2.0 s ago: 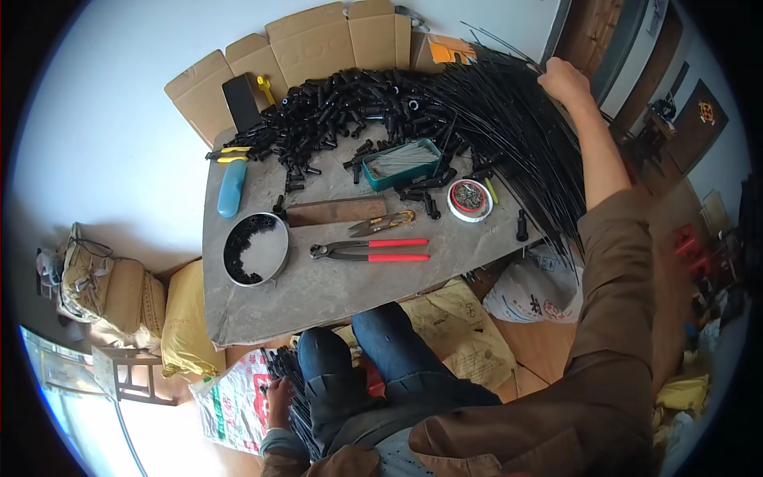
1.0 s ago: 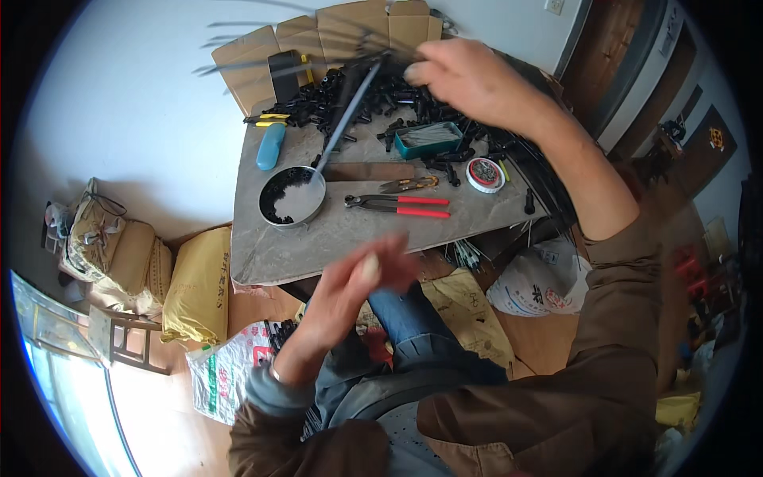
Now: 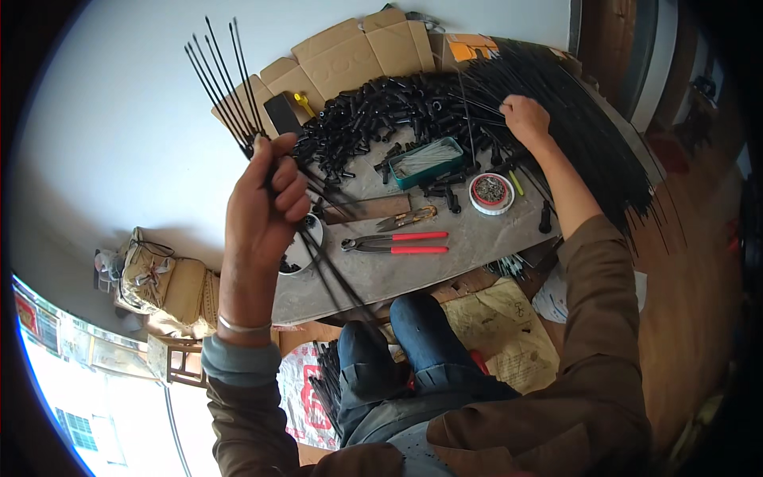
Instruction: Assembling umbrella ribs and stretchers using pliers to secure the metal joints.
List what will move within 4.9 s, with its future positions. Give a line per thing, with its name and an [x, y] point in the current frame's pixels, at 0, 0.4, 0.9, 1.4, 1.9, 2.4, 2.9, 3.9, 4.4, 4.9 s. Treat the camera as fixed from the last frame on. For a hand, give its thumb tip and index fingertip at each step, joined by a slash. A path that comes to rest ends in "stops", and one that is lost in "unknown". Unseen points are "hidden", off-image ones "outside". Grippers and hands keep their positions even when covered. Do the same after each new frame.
bundle of black umbrella ribs: [272, 167] [330, 151] [308, 185] [297, 211] [311, 214] [294, 246] [353, 266] [337, 277] [316, 278] [333, 268]
red-handled pliers: [393, 243] [393, 243] [393, 243] [391, 243] [413, 242] [446, 240] [449, 228] stops
left hand: [261, 140]/[293, 140] [305, 117]/[329, 110] [286, 141]/[302, 127] [285, 173]/[310, 149] [309, 199]/[339, 181] [298, 242]/[329, 225] [362, 277]/[377, 269] [358, 317]/[328, 244] [313, 246]/[322, 233] [295, 245]/[305, 232]
right hand: [505, 107]/[509, 109] [383, 160]/[387, 155] [501, 148]/[502, 156] [395, 252]/[387, 232] [399, 214]/[390, 178] [338, 214]/[327, 210] [348, 188]/[334, 178] [317, 280]/[310, 279] [354, 277]/[343, 262] [352, 222]/[369, 193]

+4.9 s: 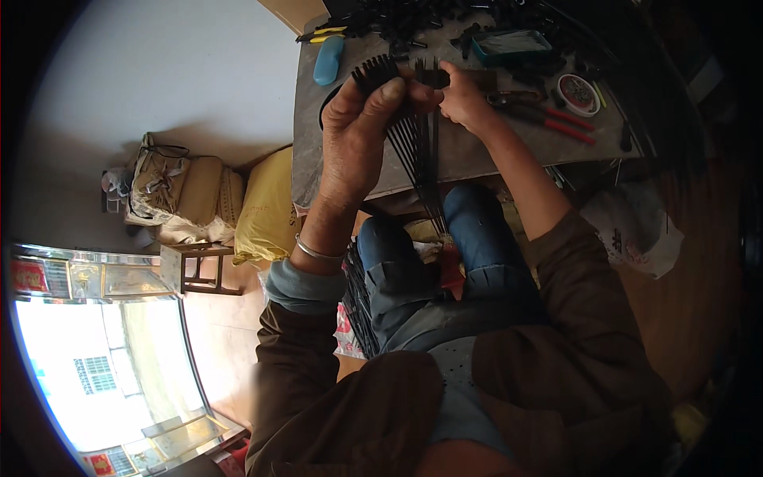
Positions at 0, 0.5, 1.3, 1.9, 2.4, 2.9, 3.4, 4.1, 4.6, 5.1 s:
bundle of black umbrella ribs: [408, 137] [407, 139] [408, 135] [431, 137] [426, 127] [423, 132] [427, 133] [429, 134] [431, 134] [435, 137]
left hand: [392, 87]/[406, 74] [391, 87]/[404, 73] [387, 86]/[404, 75] [437, 119]/[442, 98] [434, 100]/[442, 83] [432, 97]/[441, 78] [435, 96]/[444, 84] [437, 97]/[447, 85] [442, 97]/[453, 81] [445, 97]/[460, 81]
right hand: [424, 94]/[441, 68] [420, 100]/[444, 64] [423, 92]/[454, 59] [431, 81]/[428, 58] [506, 36]/[507, 37] [475, 66]/[469, 60] [471, 73]/[457, 62] stops

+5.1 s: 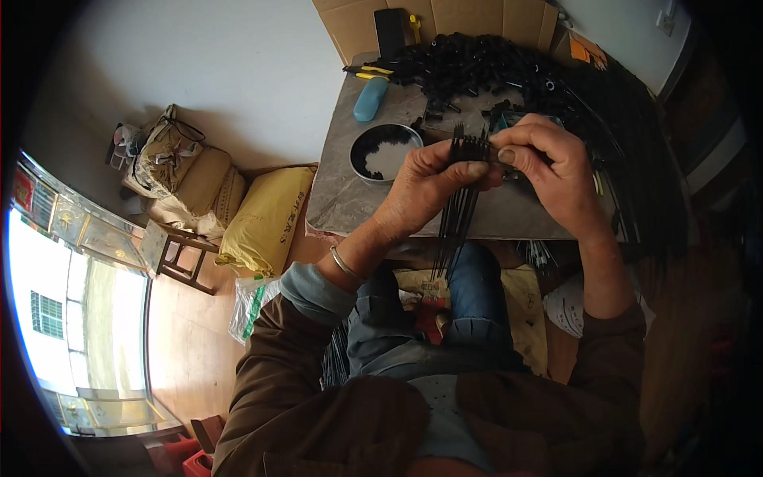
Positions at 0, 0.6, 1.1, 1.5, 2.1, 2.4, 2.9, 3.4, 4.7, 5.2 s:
thin metal wire: [482, 143] [485, 146] [480, 151] [482, 153] [471, 153] [472, 154] [467, 147] [427, 127] [514, 191] [521, 219]
left hand: [479, 166]/[493, 156] [487, 175]/[500, 164] [477, 186]/[486, 172] [481, 188]/[489, 173] [481, 195]/[485, 175] [480, 197]/[480, 177] [479, 198]/[476, 176] [469, 244]/[480, 200] [458, 254]/[460, 191] [457, 251]/[459, 191]
right hand: [505, 151]/[500, 142] [503, 152]/[505, 141] [491, 164]/[495, 152] [492, 164]/[499, 151] [483, 165]/[483, 148] [482, 161]/[483, 148] [469, 163]/[472, 138] [438, 136]/[462, 128] [485, 132]/[480, 128] [486, 132]/[482, 129]

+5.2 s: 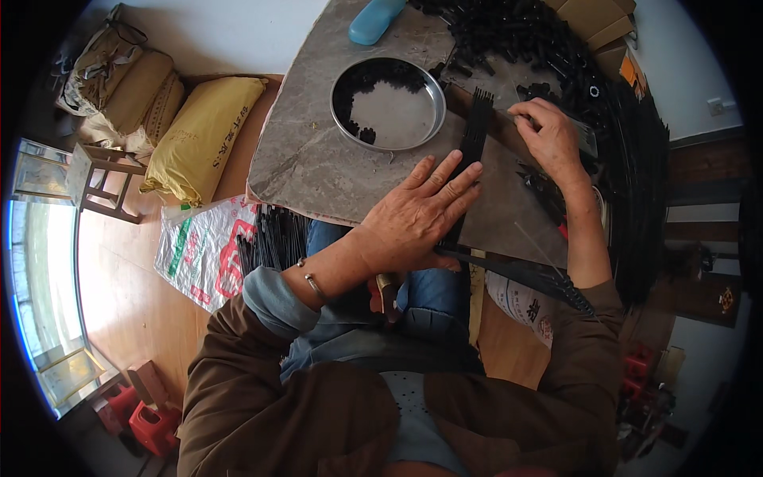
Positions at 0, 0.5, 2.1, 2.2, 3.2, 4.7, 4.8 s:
thin metal wire: [542, 254] [549, 230] hidden hidden hidden hidden hidden
right hand: [522, 118]/[517, 111] [511, 108]/[507, 101] [520, 105]/[512, 102] [520, 105]/[512, 102] [519, 106]/[510, 101] [582, 111]/[582, 107] [545, 109]/[539, 100]

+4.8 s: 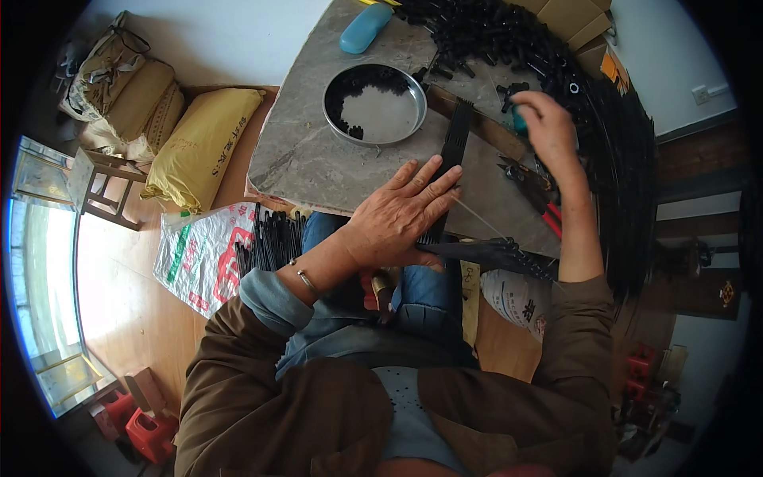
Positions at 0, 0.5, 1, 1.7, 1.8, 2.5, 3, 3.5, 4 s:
bundle of black umbrella ribs: hidden [443, 204] [443, 204] [444, 203] [444, 203] [450, 202] [454, 202] [368, 252] [371, 338]
thin metal wire: hidden [508, 220] [510, 218] [514, 216] [511, 213] [491, 195] [475, 181] hidden hidden
right hand: [524, 105]/[518, 97] [509, 116]/[501, 113] [506, 115]/[497, 111] [499, 109]/[491, 107] [499, 111]/[491, 108] [481, 98]/[475, 88] [457, 155]/[445, 136] [405, 307]/[402, 310] [402, 343]/[387, 328]

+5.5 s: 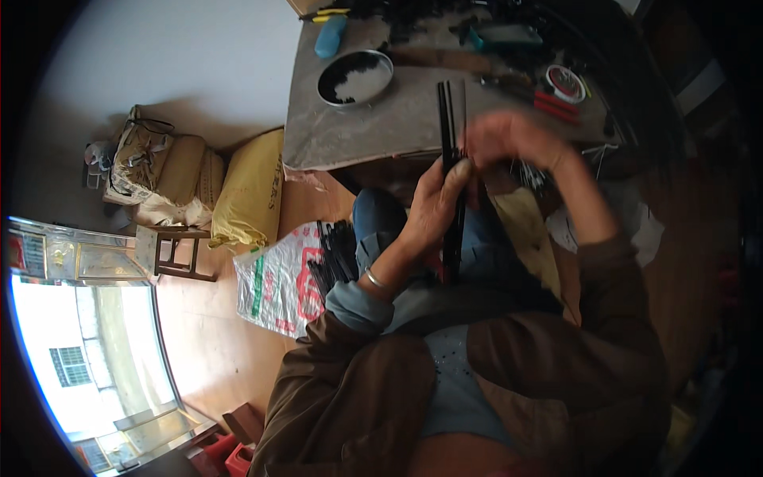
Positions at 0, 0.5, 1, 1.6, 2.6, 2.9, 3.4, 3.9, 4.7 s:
bundle of black umbrella ribs: [453, 185] [461, 223] [465, 220] [466, 215] [490, 192] [486, 196] [486, 196] [486, 197] [434, 244]
thin metal wire: hidden [443, 159] [445, 162] hidden hidden hidden hidden hidden [419, 177]
black plastic umbrella runner: hidden hidden hidden hidden hidden hidden outside [440, 6] [355, 195]
left hand: [468, 162]/[481, 172] [466, 172]/[474, 165] [466, 172]/[468, 153] [465, 179]/[469, 168] [486, 17]/[490, 11] [457, 4]/[452, 2] [452, 1]/[442, 4] [455, 19]/[445, 20] [376, 186]/[385, 170]
right hand: [497, 149]/[474, 151] [523, 123]/[484, 103] [483, 158]/[483, 157] [497, 197]/[477, 186] [486, 186]/[473, 175] [478, 186]/[466, 177] [476, 185]/[463, 177] [477, 186]/[464, 180] [419, 207]/[408, 209]

